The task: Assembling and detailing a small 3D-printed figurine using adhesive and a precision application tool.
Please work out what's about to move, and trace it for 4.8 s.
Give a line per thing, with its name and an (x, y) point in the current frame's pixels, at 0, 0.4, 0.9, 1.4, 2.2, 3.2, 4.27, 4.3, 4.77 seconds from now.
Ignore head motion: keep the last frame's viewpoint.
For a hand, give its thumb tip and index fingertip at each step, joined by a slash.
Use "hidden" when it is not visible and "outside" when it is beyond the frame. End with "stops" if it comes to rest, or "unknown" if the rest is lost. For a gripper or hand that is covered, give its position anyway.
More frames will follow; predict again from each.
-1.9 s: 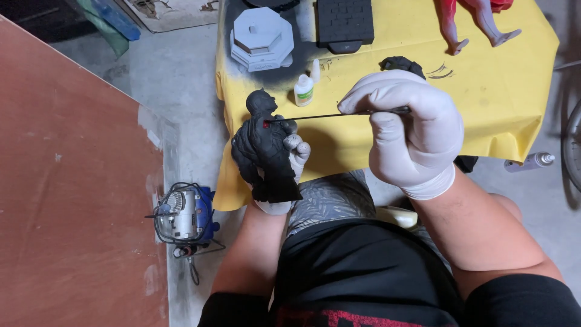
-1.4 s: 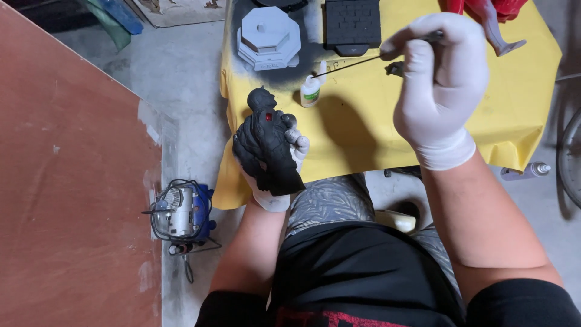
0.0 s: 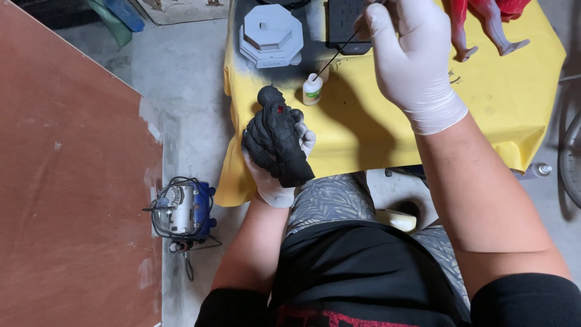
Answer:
black figurine torso: (277, 138) (278, 137) (281, 139) (281, 140) (284, 146) (285, 148) (291, 149) (292, 149) (300, 154)
thin metal applicator rod: (353, 36) (363, 30) (339, 57) (335, 60) (333, 69) (338, 72) (337, 80) (336, 81) (333, 77)
left hand: (263, 129)/(279, 123) (265, 127)/(282, 121) (271, 124)/(288, 119) (272, 125)/(289, 121) (282, 122)/(300, 119) (281, 124)/(302, 122) (289, 125)/(308, 123) (290, 126)/(309, 123) (295, 128)/(321, 127)
right hand: (377, 10)/(366, 22) outside/(389, 11) outside/(383, 13) (380, 8)/(376, 11) (369, 25)/(362, 29) (377, 29)/(371, 30) (364, 32)/(358, 34) (361, 31)/(355, 34) (345, 21)/(341, 26)

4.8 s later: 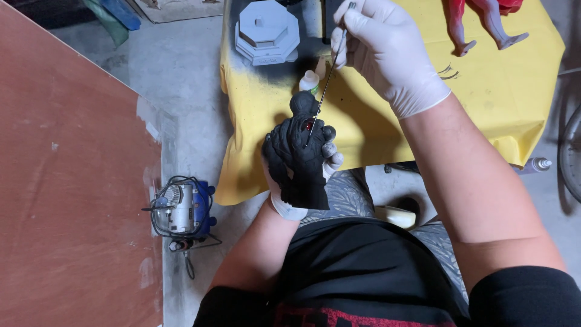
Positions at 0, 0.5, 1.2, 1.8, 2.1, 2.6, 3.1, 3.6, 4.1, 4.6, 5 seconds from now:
black figurine torso: (299, 153) (307, 156) (297, 146) (271, 134) (255, 132) (266, 122) (273, 124) (273, 124) (277, 136) (284, 140) (286, 143)
thin metal applicator rod: (330, 74) (329, 67) (369, 50) (442, 91) (370, 65) (326, 57) (318, 56) (354, 35) (361, 40) (353, 55) (346, 58)
left hand: (293, 126)/(319, 125) (336, 147)/(334, 135) (277, 128)/(306, 116) (238, 129)/(270, 105) (223, 123)/(254, 93) (229, 117)/(257, 89) (238, 121)/(270, 94) (248, 120)/(263, 93) (291, 126)/(285, 100) (315, 128)/(312, 111) (316, 132)/(316, 120)
right hand: (343, 17)/(338, 23) (328, 6)/(335, 24) outside/(444, 5) (484, 100)/(506, 95) (399, 53)/(402, 49) (342, 38)/(337, 28) (327, 41)/(319, 32) (385, 9)/outside outside outside (382, 7)/(383, 6)

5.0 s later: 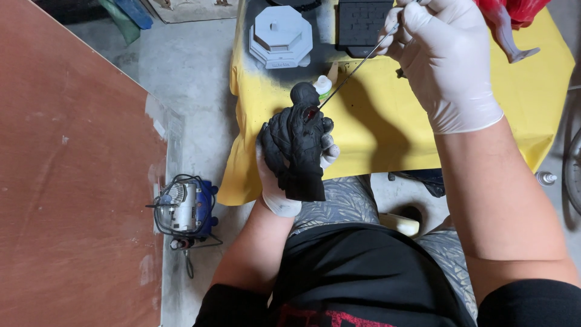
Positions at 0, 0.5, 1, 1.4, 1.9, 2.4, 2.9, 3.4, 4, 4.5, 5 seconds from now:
black figurine torso: (297, 144) (310, 158) (324, 164) (322, 162) (321, 163) (320, 161) (321, 161) (305, 155) (276, 148) (281, 147) (284, 147)
thin metal applicator rod: (360, 64) (357, 62) (354, 67) (359, 65) (361, 68) (364, 71) (362, 81) (371, 59) (334, 56) (334, 58) (372, 28)
left hand: (327, 134)/(327, 123) (338, 152)/(340, 143) (352, 157)/(350, 150) (354, 155)/(349, 143) (354, 155)/(348, 144) (348, 152)/(346, 142) (353, 156)/(349, 137) (333, 144)/(332, 137) (305, 136)/(305, 125) (306, 135)/(308, 127) (313, 136)/(312, 125)
right hand: (399, 15)/(400, 14) (376, 14)/(380, 18) (362, 10)/(360, 18) (374, 11)/(366, 0) (376, 14)/(370, 7) (378, 18)/(374, 12) (374, 30)/(386, 35) outside/(425, 14) (345, 28)/(350, 21) (337, 44)/(341, 37) (424, 21)/(416, 15)

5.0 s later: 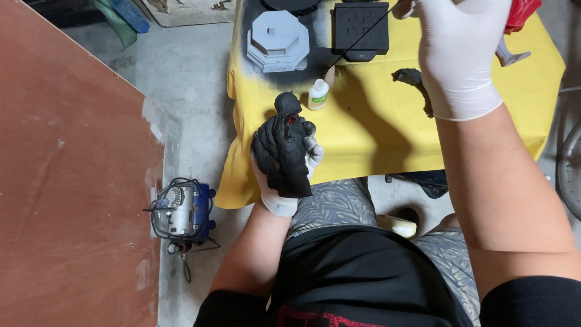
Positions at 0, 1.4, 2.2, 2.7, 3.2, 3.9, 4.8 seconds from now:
black figurine torso: (283, 147) (290, 150) (292, 152) stops
thin metal applicator rod: (369, 29) (344, 74) (344, 79) (347, 77) (349, 74) (343, 80) (349, 75)
left hand: (311, 136)/(310, 126) (306, 138)/(315, 128) (321, 144)/(323, 135) (324, 151)/(324, 135) (325, 147)/(325, 137) stops
right hand: (421, 23)/(413, 17) (365, 29)/(372, 31) (365, 31)/(372, 34) (370, 25)/(378, 32) (371, 25)/(378, 32) (363, 34)/(369, 40) (370, 26)/(379, 35)

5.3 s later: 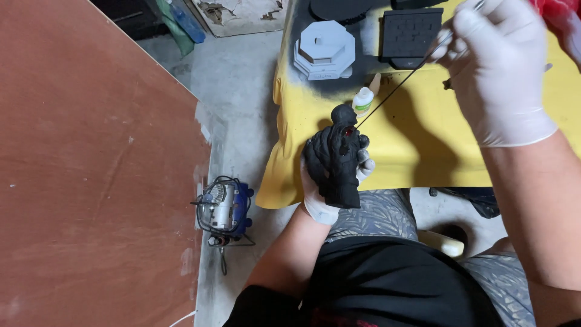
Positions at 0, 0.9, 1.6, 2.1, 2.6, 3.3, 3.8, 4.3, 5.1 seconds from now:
black figurine torso: (335, 158) (323, 153) (328, 154) (317, 150) (320, 150) (323, 155) (324, 155) (320, 153) (318, 153)
thin metal applicator rod: (412, 72) (379, 66) (384, 66) (397, 51) (422, 41) (389, 76) (390, 74) (412, 46) (377, 69)
left hand: (363, 155)/(364, 138) (308, 137)/(329, 124) (308, 137)/(332, 123) (301, 135)/(325, 119) (347, 144)/(343, 127) (349, 147)/(355, 139) (350, 148)/(354, 139) (343, 143)/(345, 136) (348, 145)/(340, 128)
right hand: (454, 20)/(463, 30) (392, 43)/(397, 30) (391, 48)/(394, 35) (418, 21)/(422, 9) outside (427, 27)/(432, 23) (429, 24)/(433, 26) (438, 15)/(446, 5) (383, 51)/(387, 41)

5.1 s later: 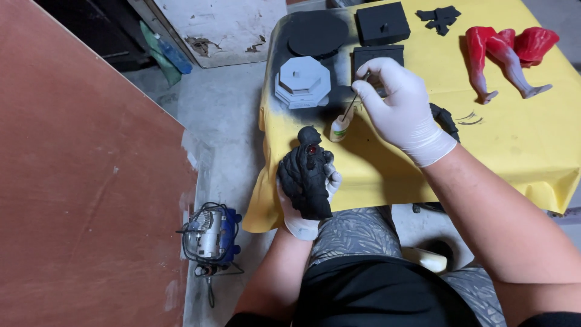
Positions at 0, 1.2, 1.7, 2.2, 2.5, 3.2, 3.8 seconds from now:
thin metal applicator rod: (354, 98) (361, 101) (359, 104) (358, 105) (359, 109) (362, 93) (368, 83)
left hand: (333, 166)/(324, 151) (332, 169)/(333, 159) (319, 166)/(325, 158) (299, 159)/(315, 152) (296, 159)/(317, 152) (325, 171)/(325, 156) (324, 163)/(324, 152)
right hand: (358, 83)/(361, 75) (393, 59)/(394, 58) (391, 62)/(392, 61) (392, 61)/(393, 63) (395, 61)/(394, 62) (375, 70)/(375, 60) (384, 59)/(384, 48)

